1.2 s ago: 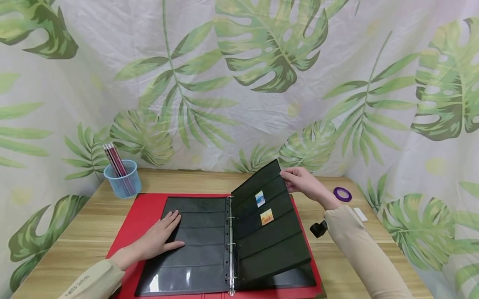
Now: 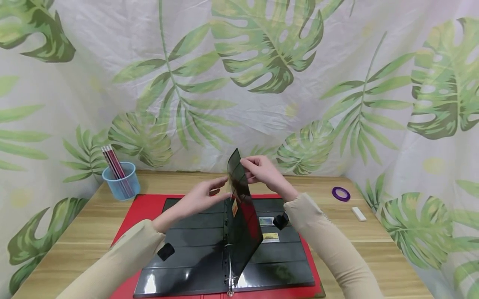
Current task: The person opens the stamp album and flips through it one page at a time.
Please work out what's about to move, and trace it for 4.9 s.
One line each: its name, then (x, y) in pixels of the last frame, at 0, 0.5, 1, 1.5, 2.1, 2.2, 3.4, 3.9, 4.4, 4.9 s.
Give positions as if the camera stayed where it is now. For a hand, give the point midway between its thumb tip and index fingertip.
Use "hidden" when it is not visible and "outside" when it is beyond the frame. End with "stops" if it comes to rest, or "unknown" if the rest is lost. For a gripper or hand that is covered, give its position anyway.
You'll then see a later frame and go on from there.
black album page with blue and orange stamps: (244, 218) (224, 216) (207, 222) (189, 231) (186, 239) (187, 240) (190, 244) stops
black album page with blue and yellow stamps: (272, 245) (272, 245) (272, 245) (272, 245) (272, 245) (272, 245) (272, 245) (268, 239) stops
left hand: (221, 185) (215, 174) (195, 175) (166, 191) (153, 209) (154, 212) (171, 231) unknown
right hand: (237, 167) (214, 176) (203, 191) (233, 205) (266, 206) (269, 208) (272, 212) (271, 213) (274, 208) (280, 202)

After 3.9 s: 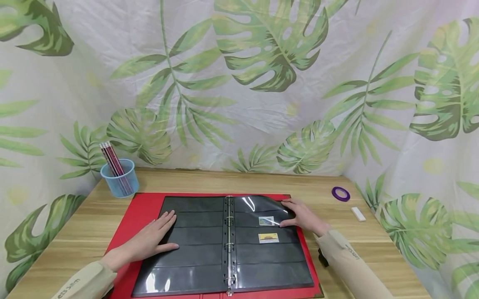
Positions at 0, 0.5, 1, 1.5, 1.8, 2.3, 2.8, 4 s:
black album page with blue and yellow stamps: (269, 240) (269, 240) (270, 238) (267, 228) (261, 223) (252, 219) (244, 219) (203, 224)
right hand: (271, 212) (274, 208) (281, 202) (273, 183) (265, 176) (251, 169) (237, 168) (225, 189)

